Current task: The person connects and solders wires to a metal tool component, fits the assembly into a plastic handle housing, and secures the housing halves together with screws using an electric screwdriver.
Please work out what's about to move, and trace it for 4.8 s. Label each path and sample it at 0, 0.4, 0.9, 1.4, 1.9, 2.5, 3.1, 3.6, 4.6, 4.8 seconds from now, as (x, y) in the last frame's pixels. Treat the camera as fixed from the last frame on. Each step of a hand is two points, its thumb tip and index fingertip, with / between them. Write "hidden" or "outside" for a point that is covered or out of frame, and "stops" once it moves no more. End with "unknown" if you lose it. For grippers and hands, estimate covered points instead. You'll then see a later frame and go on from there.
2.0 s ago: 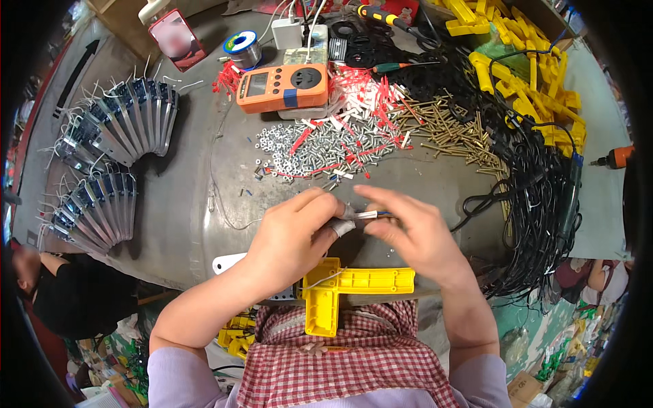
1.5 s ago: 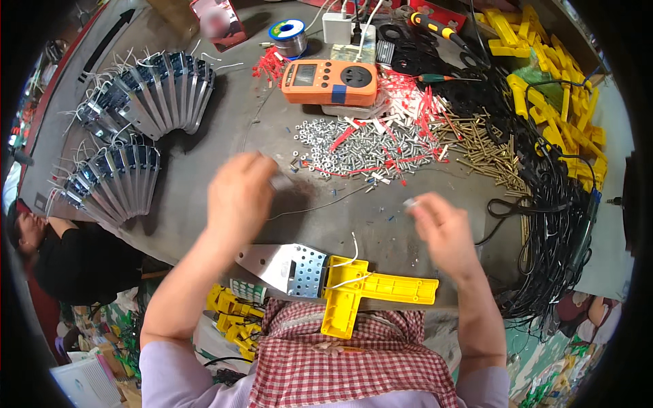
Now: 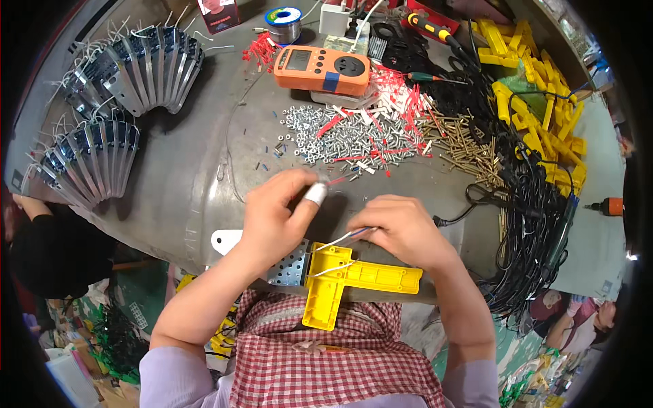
indicator light with thin red wires: (336, 182) (349, 230) (324, 212) (302, 213) (301, 211) (327, 214) (327, 213) (325, 208) (322, 198) (323, 194)
left hand: (314, 195)/(314, 186) (332, 241)/(333, 227) (347, 238)/(345, 224) (337, 217)/(335, 200) (336, 213)/(334, 204) (334, 221)/(322, 172) (334, 227)/(345, 168) (331, 215)/(335, 169) (316, 235)/(326, 219) (322, 237)/(328, 222)
right hand: (361, 239)/(346, 227) (360, 230)/(363, 225) (375, 236)/(371, 225) (372, 208)/(375, 199) (362, 206)/(364, 196) (356, 210)/(357, 209) (372, 209)/(373, 197) (354, 210)/(351, 215) (389, 220)/(392, 201) (356, 253)/(361, 243)

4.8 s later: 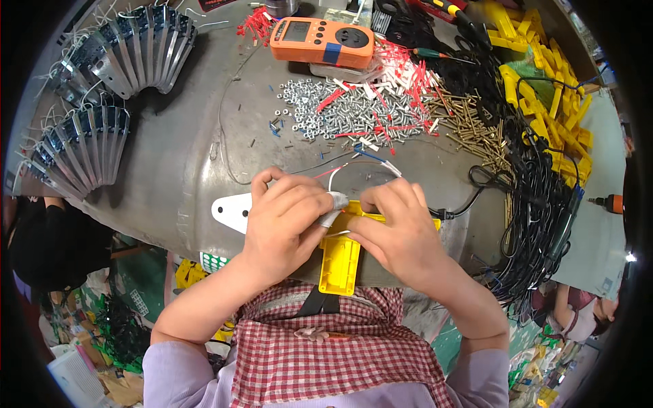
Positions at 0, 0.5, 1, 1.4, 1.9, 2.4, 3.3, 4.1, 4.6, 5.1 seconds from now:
black power cord: (476, 190) (476, 190) (476, 190) (479, 183) (475, 189) (475, 192) (476, 193) (475, 191) (457, 220) (457, 220)
indicator light with thin red wires: (323, 174) (333, 176) (334, 178) (333, 180) (330, 174) hidden hidden (326, 185) (324, 203) (321, 222)
strand of solder wire: (223, 147) (223, 147) (223, 147) (223, 147) (223, 147) (223, 147) (223, 147) (223, 147) (223, 147) (203, 123)
left hand: (322, 220)/(329, 204) (337, 226)/(343, 209) (338, 228)/(342, 212) (339, 231)/(336, 222) (333, 226)/(332, 205) (332, 218)/(335, 196) (339, 220)/(346, 168) (335, 226)/(346, 188) (370, 214)/(392, 157) (316, 164)/(313, 147)
right hand: (359, 237)/(365, 227) (362, 223)/(374, 214) (374, 228)/(366, 209) (376, 181)/(371, 166) (368, 204)/(363, 193) (362, 209)/(362, 204) (363, 215)/(366, 208) (373, 217)/(371, 207) (444, 143)/(449, 135) (422, 15)/(419, 16)

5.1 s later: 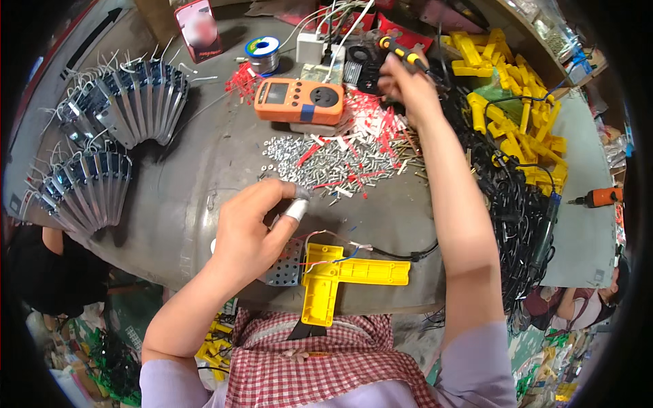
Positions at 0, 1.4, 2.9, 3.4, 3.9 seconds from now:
yellow and black soldering iron: (408, 56) (367, 131) (365, 155) (441, 87) (402, 54)
strand of solder wire: (199, 178) (162, 195) (171, 208) (159, 204) (159, 204)
left hand: (295, 214)/(292, 199) (289, 226)/(281, 214) (307, 258)/(300, 246) (274, 218)/(272, 205) (286, 292)/(291, 223)
right hand: (385, 62)/(384, 61) (383, 91)/(378, 102) (367, 112)/(358, 118) (454, 87)/(452, 87) (394, 86)/(396, 81)

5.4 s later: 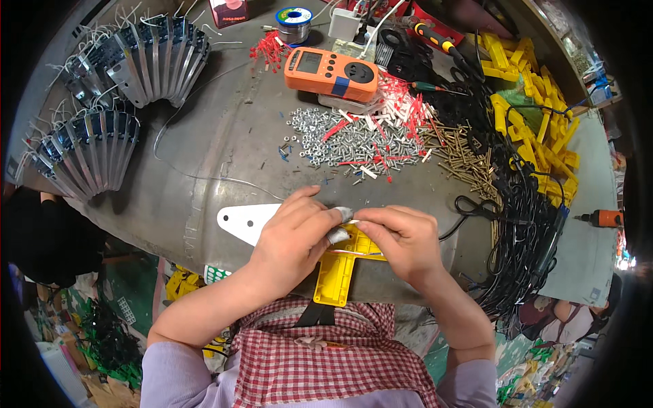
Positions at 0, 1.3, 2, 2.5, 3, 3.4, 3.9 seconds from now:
perforated metal heating plate with white leads: (252, 223) (251, 231) (256, 232) (271, 227) (264, 226) (272, 223) (287, 227)
yellow plastic handle housing half: (347, 251) (347, 251) (351, 247) (359, 245) (356, 247) (364, 255) (365, 274)
black power cord: (462, 215) (463, 216) (469, 217) (469, 217) (469, 217) (425, 241) (472, 224)
green-handled screwdriver: (428, 87) (428, 87) (428, 87) (422, 75) (456, 182) (485, 249) (456, 263)
left hand: (328, 233)/(340, 216) (337, 255)/(334, 245) (323, 259)/(326, 252) (338, 241)/(353, 229) (327, 242)/(348, 224) (336, 269)/(351, 247) (341, 288)/(348, 280)
right hand: (362, 226)/(361, 216) (374, 244)/(374, 235) (366, 215)/(364, 204) (423, 86)/(417, 67) (439, 186)/(439, 159) (477, 251)/(451, 244) (462, 252)/(431, 274)

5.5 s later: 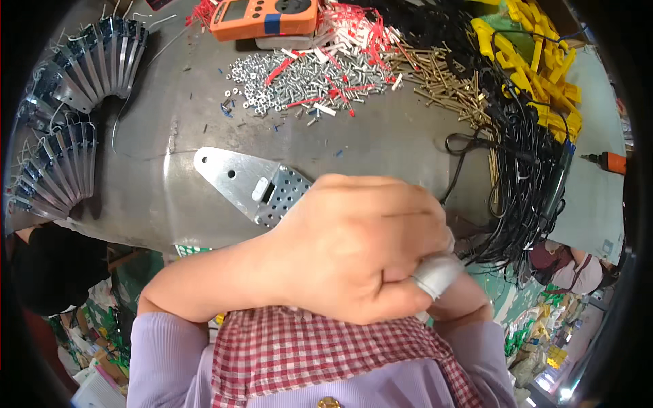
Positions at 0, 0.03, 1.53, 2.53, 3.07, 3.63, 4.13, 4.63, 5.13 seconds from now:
perforated metal heating plate with white leads: (255, 187) (255, 187) (217, 181) (224, 181) (220, 186) (223, 183) (228, 182) (235, 182) (240, 183)
yellow plastic handle housing half: hidden hidden (313, 184) (285, 184) (300, 190) (307, 186) (314, 185) (322, 186) (304, 187)
yellow plastic handle housing half: hidden hidden hidden hidden hidden (443, 93) (482, 129) (443, 203) (327, 196)
black power cord: (459, 160) (459, 160) (437, 160) (422, 170) (422, 170) (422, 170) (422, 170) (437, 153) (431, 146)
left hand: (416, 266)/(432, 220) (425, 273)/(444, 231) (312, 224)/(320, 187) (288, 258)/(292, 219) (277, 244)/(279, 226) (288, 270)/(295, 228) (302, 263)/(307, 220) (301, 256)/(308, 226) (296, 258)/(303, 234)
right hand: (336, 236)/(330, 257) (339, 237)/(334, 258) (336, 195)/(326, 180) (311, 194)/(297, 176) (513, 107)/(514, 100) (419, 142)/(399, 123) (441, 149)/(449, 106) (399, 205)/(397, 172) (356, 207)/(356, 157)

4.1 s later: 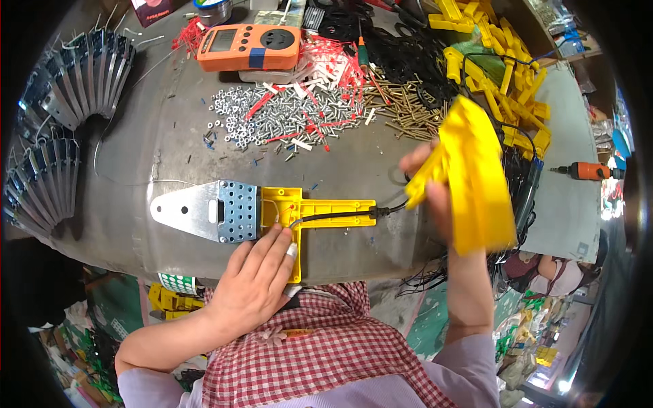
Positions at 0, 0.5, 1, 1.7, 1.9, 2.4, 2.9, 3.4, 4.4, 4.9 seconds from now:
perforated metal heating plate with white leads: (208, 211) (217, 211) (221, 212) (208, 198) (188, 219) (223, 235) stops
yellow plastic handle housing half: (466, 168) (425, 239) (309, 229) (277, 223) (287, 220) (276, 228) stops
black power cord: (398, 207) (417, 183) (412, 179) stops
left hand: (284, 292)/(288, 251) (283, 287)/(290, 257) (278, 288)/(285, 265) (250, 210)/(233, 137) (291, 241)/(290, 183) (272, 170)/(282, 157) (273, 162)/(280, 145) (251, 294)/(255, 276) (277, 245)/(259, 215) (277, 178)/(280, 161)
right hand: (423, 183)/(432, 140) (381, 238)/(379, 205) (336, 238)/(337, 190) (316, 230)/(323, 203) (314, 229)/(321, 205) (324, 154)/(325, 142) (317, 150)/(320, 140) (303, 302)/(303, 289) (273, 204)/(272, 192) (326, 148)/(323, 143)

